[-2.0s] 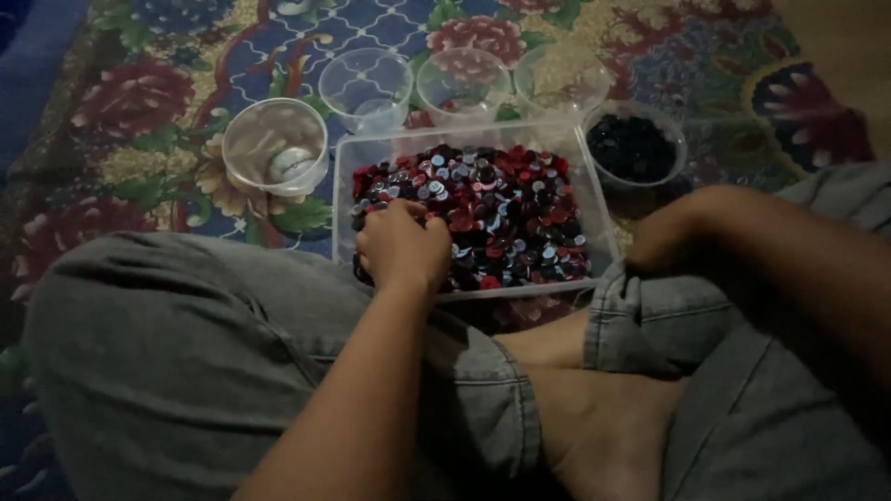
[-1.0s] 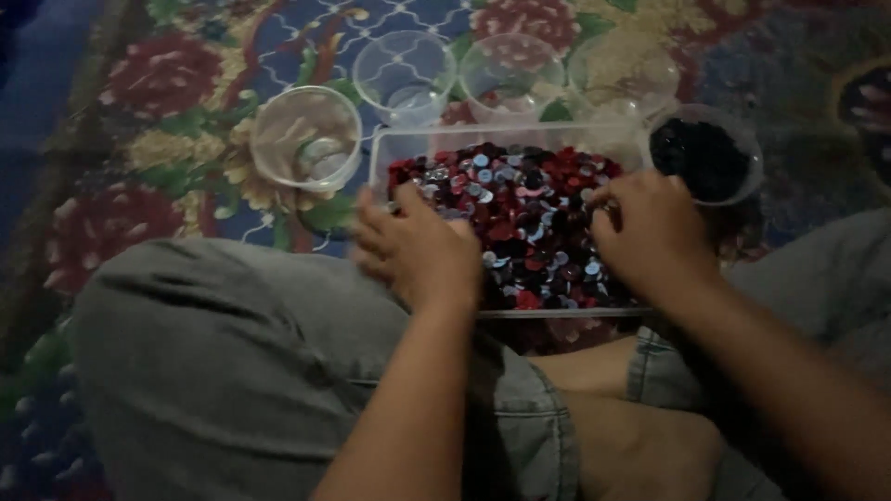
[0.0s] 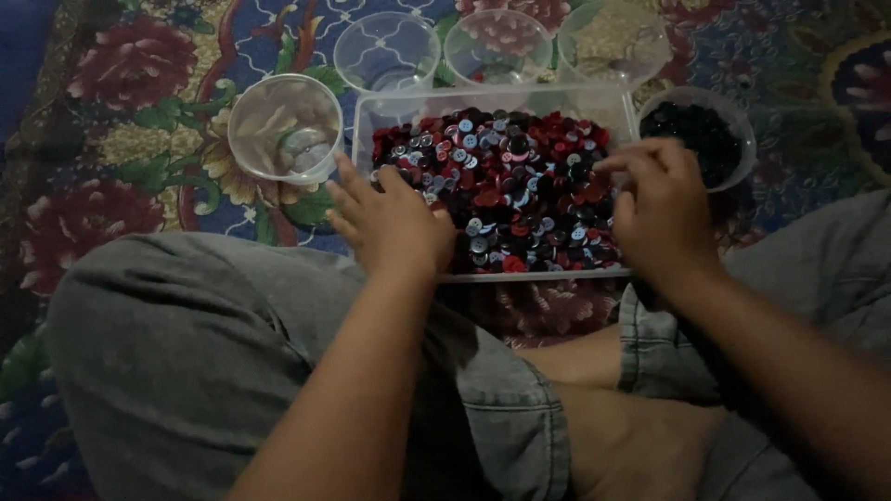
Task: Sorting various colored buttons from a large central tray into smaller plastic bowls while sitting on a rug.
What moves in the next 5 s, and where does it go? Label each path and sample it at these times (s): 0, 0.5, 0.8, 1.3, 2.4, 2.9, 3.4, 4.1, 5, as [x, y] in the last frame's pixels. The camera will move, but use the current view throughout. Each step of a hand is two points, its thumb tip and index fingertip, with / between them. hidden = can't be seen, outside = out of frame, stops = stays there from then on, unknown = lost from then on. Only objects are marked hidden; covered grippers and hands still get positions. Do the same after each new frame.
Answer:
left hand: [437, 213]/[385, 177] [403, 197]/[368, 176] [410, 197]/[375, 183] [463, 221]/[452, 191] [466, 203]/[470, 191] [468, 206]/[466, 192] [464, 206]/[464, 194] [476, 226]/[464, 220] [471, 177]/[452, 150]
right hand: [632, 192]/[598, 174] [647, 208]/[646, 163] [643, 206]/[639, 171] [571, 183]/[566, 163] [607, 159]/[617, 143] [717, 189]/[752, 142] [693, 198]/[746, 148] [550, 248]/[545, 237] [542, 197]/[553, 184]

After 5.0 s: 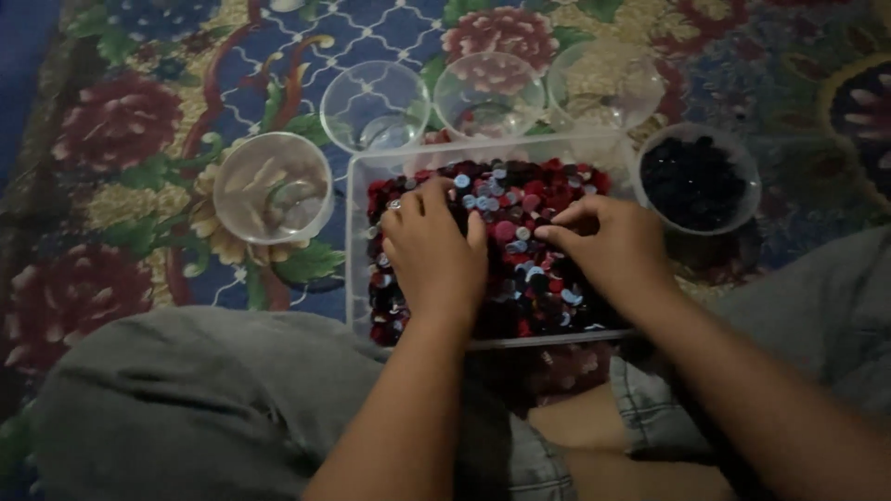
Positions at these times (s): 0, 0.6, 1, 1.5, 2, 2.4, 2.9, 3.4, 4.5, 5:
left hand: [473, 222]/[452, 193] [434, 219]/[432, 213] [457, 231]/[451, 220] [475, 233]/[469, 227] [483, 234]/[481, 225] [467, 234]/[459, 229] [686, 174]/[671, 164] [529, 227]/[525, 214] [508, 233]/[509, 224] [543, 240]/[537, 224]
right hand: [550, 239]/[561, 225] [692, 177]/[706, 153] [523, 242]/[516, 230] [510, 253]/[507, 239] [566, 216]/[568, 209] [704, 178]/[715, 151] [610, 250]/[584, 235] [572, 246]/[571, 227] [659, 192]/[654, 168] [572, 256]/[566, 225]

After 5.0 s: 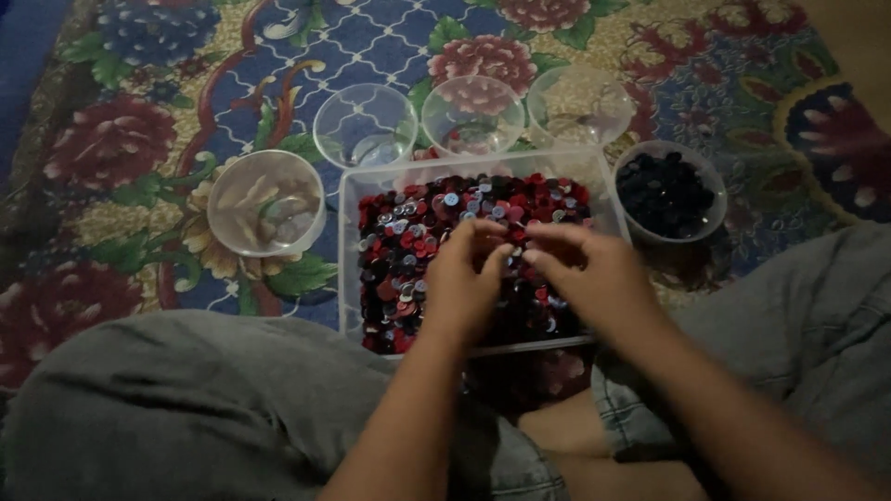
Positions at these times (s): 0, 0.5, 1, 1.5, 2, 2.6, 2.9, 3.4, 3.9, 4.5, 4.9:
left hand: [511, 250]/[506, 235] [520, 264]/[529, 254] [449, 202]/[439, 196] [458, 204]/[449, 202] [456, 251]/[452, 247] [481, 250]/[475, 243] [498, 257]/[504, 244] [507, 261]/[506, 253] [438, 239]/[431, 222] [439, 208]/[398, 200] [493, 235]/[445, 206]
right hand: [539, 264]/[533, 235] [539, 258]/[534, 258] [626, 199]/[627, 199] [550, 209]/[550, 191] [480, 214]/[499, 196] [516, 240]/[517, 235] [516, 260]/[515, 247] [516, 268]/[513, 252] [685, 180]/[673, 160] [501, 224]/[529, 189] [490, 277]/[478, 211]

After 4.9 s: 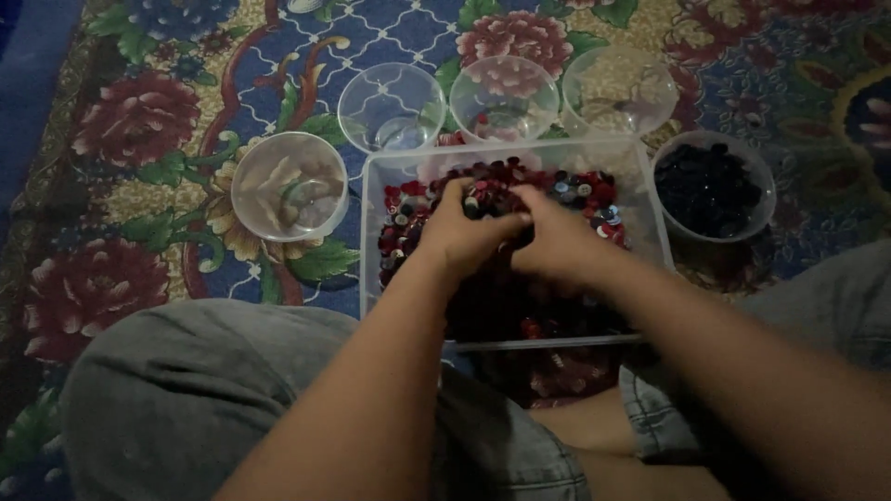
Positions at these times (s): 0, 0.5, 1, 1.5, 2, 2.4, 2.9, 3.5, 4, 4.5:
left hand: [526, 218]/[476, 187] [490, 211]/[474, 203] [469, 260]/[437, 224] [475, 242]/[446, 233] [491, 231]/[485, 223] [499, 214]/[490, 209] [557, 179]/[550, 176] [504, 214]/[495, 209] [548, 180]/[542, 177] [519, 187]/[521, 190]
right hand: [520, 262]/[510, 194] [566, 227]/[565, 192] [581, 271]/[583, 236] [576, 238]/[572, 222] [538, 220]/[538, 215] [733, 169]/[732, 162] [629, 218]/[621, 209] [586, 219]/[589, 214] [704, 186]/[699, 189] [585, 217]/[587, 202]

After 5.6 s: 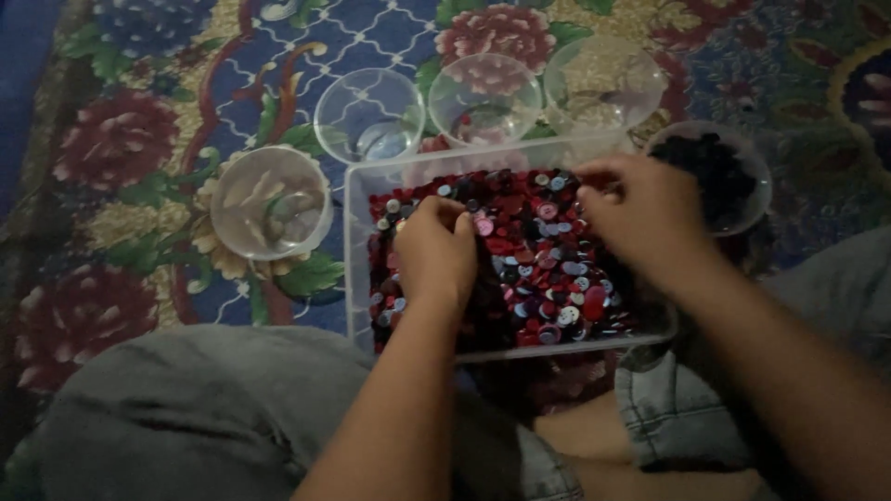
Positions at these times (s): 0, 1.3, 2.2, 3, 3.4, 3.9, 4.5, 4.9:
handful of mixed buttons: hidden hidden hidden [498, 284] [488, 231] [596, 230] hidden hidden
left hand: [466, 220]/[462, 218] [488, 240]/[489, 233] [599, 165]/[587, 164] [518, 333]/[428, 245] [522, 257]/[453, 257] [443, 201]/[421, 197] [460, 251]/[462, 242] [450, 244]/[450, 232]
right hand: [589, 201]/[583, 183] [616, 201]/[602, 196] [596, 233]/[596, 228] [545, 300]/[571, 258] [531, 242]/[516, 255] [607, 177]/[588, 173] [536, 228]/[532, 212] [508, 223]/[508, 210]

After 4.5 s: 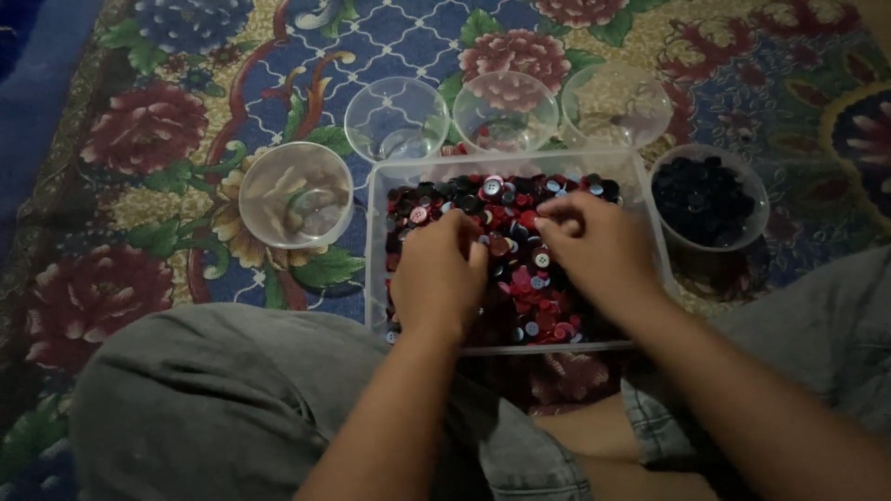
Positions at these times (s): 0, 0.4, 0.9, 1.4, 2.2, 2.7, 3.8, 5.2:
left hand: [476, 248]/[477, 241] [466, 241]/[465, 231] [469, 235]/[460, 225] [487, 234]/[480, 217] [474, 229]/[471, 227] [485, 231]/[483, 227] [489, 249]/[466, 229] [522, 234]/[526, 222]
right hand: [548, 231]/[544, 216] [519, 226]/[520, 214] [666, 184]/[670, 169] [569, 253]/[565, 235] [516, 232]/[514, 226] [649, 195]/[660, 182] [597, 265]/[595, 237] [697, 198]/[704, 194]

